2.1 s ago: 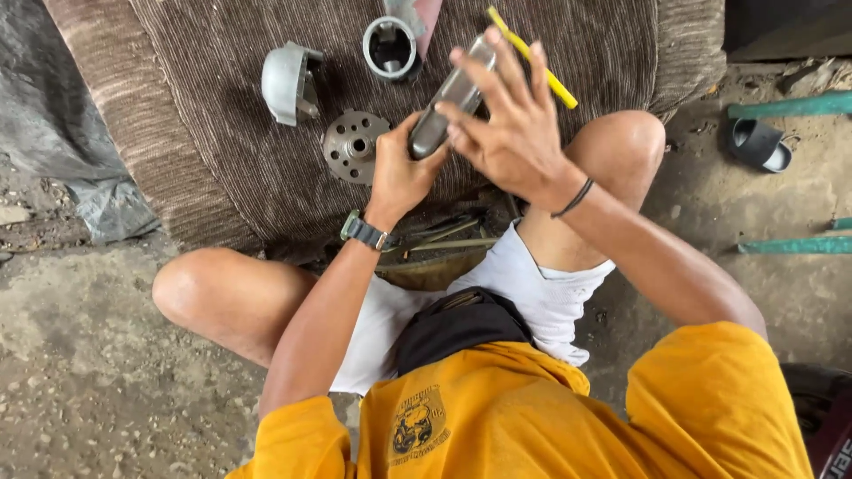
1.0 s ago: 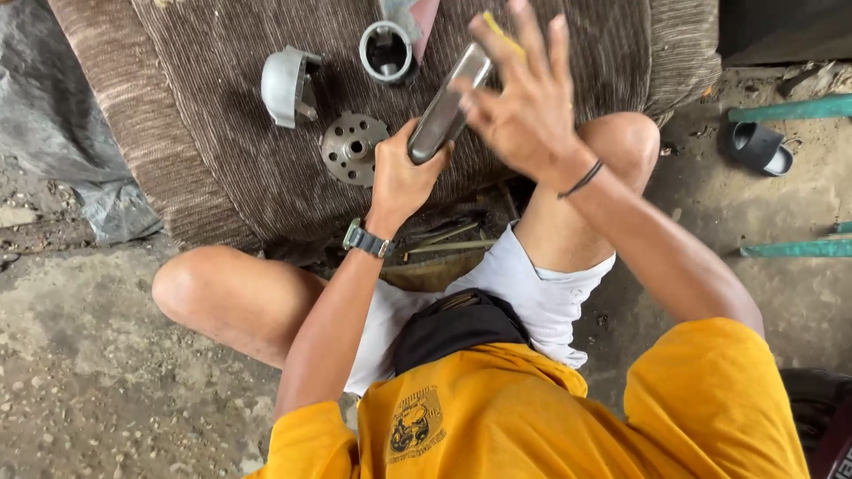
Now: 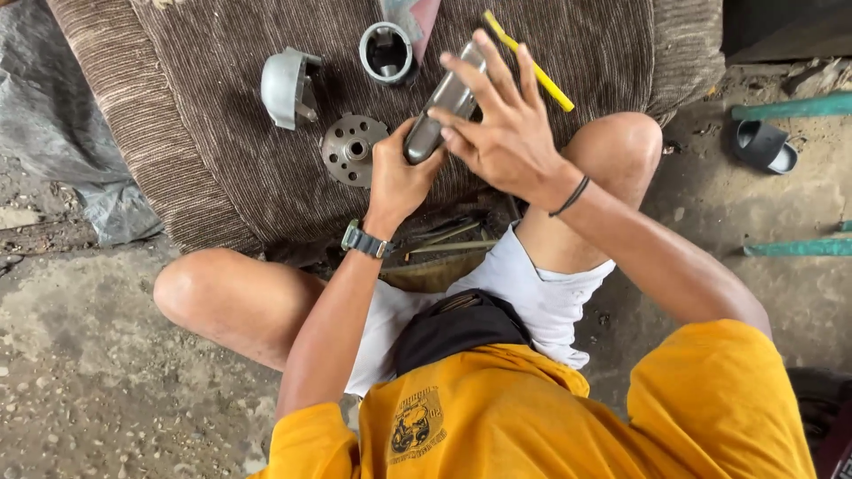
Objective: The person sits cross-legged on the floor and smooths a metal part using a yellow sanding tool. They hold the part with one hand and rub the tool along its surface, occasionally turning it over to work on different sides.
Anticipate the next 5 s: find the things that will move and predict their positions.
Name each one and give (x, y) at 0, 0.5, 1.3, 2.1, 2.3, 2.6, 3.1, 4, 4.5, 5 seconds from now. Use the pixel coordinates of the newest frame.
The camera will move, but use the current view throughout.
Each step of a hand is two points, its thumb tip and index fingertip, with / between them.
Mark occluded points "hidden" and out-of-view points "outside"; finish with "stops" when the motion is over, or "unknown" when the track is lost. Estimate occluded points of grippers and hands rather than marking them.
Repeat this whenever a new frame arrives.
left hand: (442, 155)/(430, 124) (443, 154)/(435, 128) (442, 153)/(429, 124) (441, 155)/(431, 129) (445, 150)/(436, 131) (450, 153)/(443, 135) (455, 150)/(443, 137) (466, 123)/(461, 97) (474, 130)/(444, 107) (475, 134)/(448, 116)
right hand: (441, 128)/(431, 112) (438, 131)/(426, 117) (445, 129)/(433, 111) (444, 138)/(428, 116) (466, 90)/(458, 78) (503, 53)/(494, 46) (481, 81)/(481, 54) (454, 93)/(472, 86) (470, 93)/(460, 88) (480, 106)/(468, 100)

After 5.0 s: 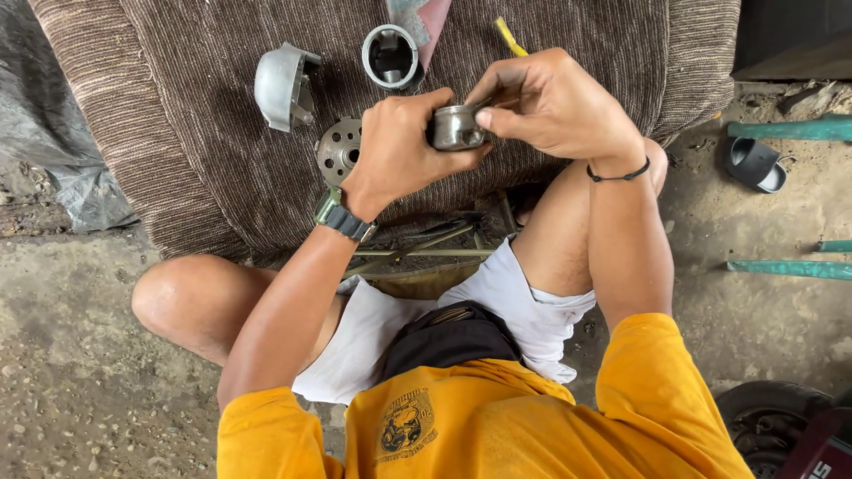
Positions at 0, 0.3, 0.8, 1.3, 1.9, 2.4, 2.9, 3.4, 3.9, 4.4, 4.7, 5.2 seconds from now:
long shiny metal part: (458, 128) (456, 127) (462, 127) (468, 133) (463, 129) (460, 133) (459, 130) (449, 98) (451, 81) (451, 74) stops
left hand: (477, 148)/(449, 128) (475, 150)/(460, 120) (485, 152)/(457, 123) (485, 158)/(443, 129) (472, 151)/(432, 125) (464, 148)/(424, 128) (464, 144)/(425, 121) (442, 131)/(413, 138) (451, 126)/(415, 130) (445, 125)/(423, 125) stops
right hand: (484, 122)/(472, 115) (465, 119)/(471, 113) (476, 118)/(481, 117) (489, 124)/(501, 126) (496, 121)/(487, 111) (480, 125)/(472, 113) (466, 118)/(468, 112) (461, 99)/outside (459, 79)/(463, 12) (453, 101)/outside (473, 71)/outside (460, 80)/outside

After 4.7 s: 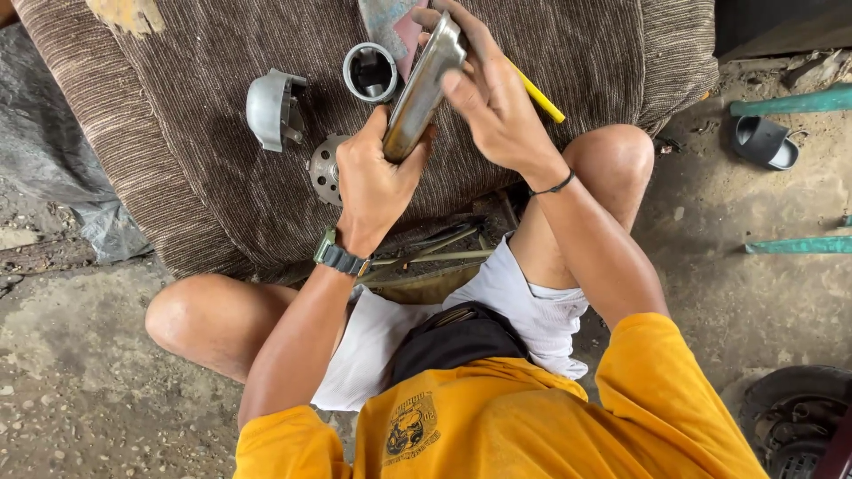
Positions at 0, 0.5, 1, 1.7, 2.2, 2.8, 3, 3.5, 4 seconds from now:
long shiny metal part: (423, 88) (425, 86) (429, 86) (428, 84) (445, 89) (445, 89) (446, 90) (454, 96) (447, 105)
left hand: (427, 135)/(405, 137) (425, 139)/(403, 137) (433, 137)/(407, 139) (431, 138)/(412, 134) (445, 142)/(421, 141) (445, 146)/(432, 136) (447, 143)/(428, 144) (449, 152)/(434, 141) (453, 152)/(438, 137)
right hand: (443, 82)/(445, 7) (431, 92)/(440, 6) (450, 66)/(445, 3) (437, 104)/outside (460, 60)/(458, 2) (455, 69)/(458, 6) (462, 59)/(461, 6) (484, 34)/(467, 21) (468, 60)/(455, 30)

